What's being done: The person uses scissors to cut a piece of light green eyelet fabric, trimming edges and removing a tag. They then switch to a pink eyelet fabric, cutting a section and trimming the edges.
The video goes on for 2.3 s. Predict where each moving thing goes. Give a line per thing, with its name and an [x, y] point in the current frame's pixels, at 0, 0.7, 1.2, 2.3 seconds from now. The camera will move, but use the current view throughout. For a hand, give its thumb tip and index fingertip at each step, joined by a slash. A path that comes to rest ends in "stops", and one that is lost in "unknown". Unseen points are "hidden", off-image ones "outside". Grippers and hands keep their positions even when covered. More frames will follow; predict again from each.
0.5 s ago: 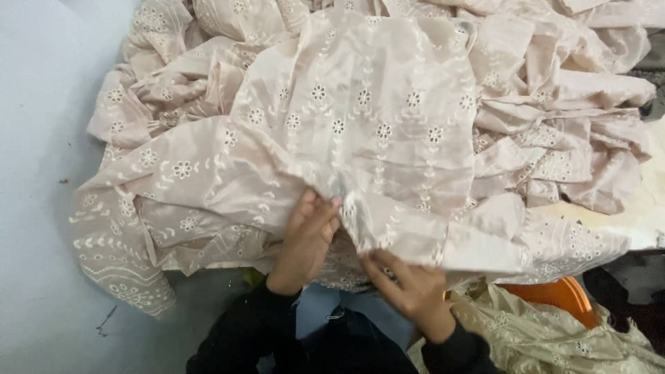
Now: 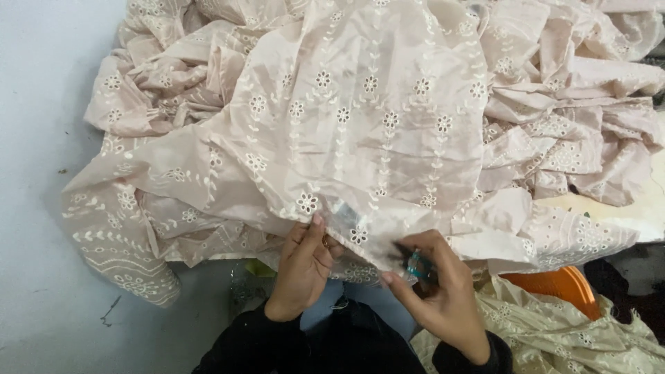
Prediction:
small teal thread snips: [418, 265] [388, 256] [375, 259] [374, 245]
left hand: [318, 220]/[322, 233] [325, 230]/[327, 243] [323, 233]/[338, 260] [330, 244]/[329, 269]
right hand: [385, 275]/[401, 243] [371, 256]/[380, 243] [358, 257]/[368, 233] [357, 245]/[364, 232]

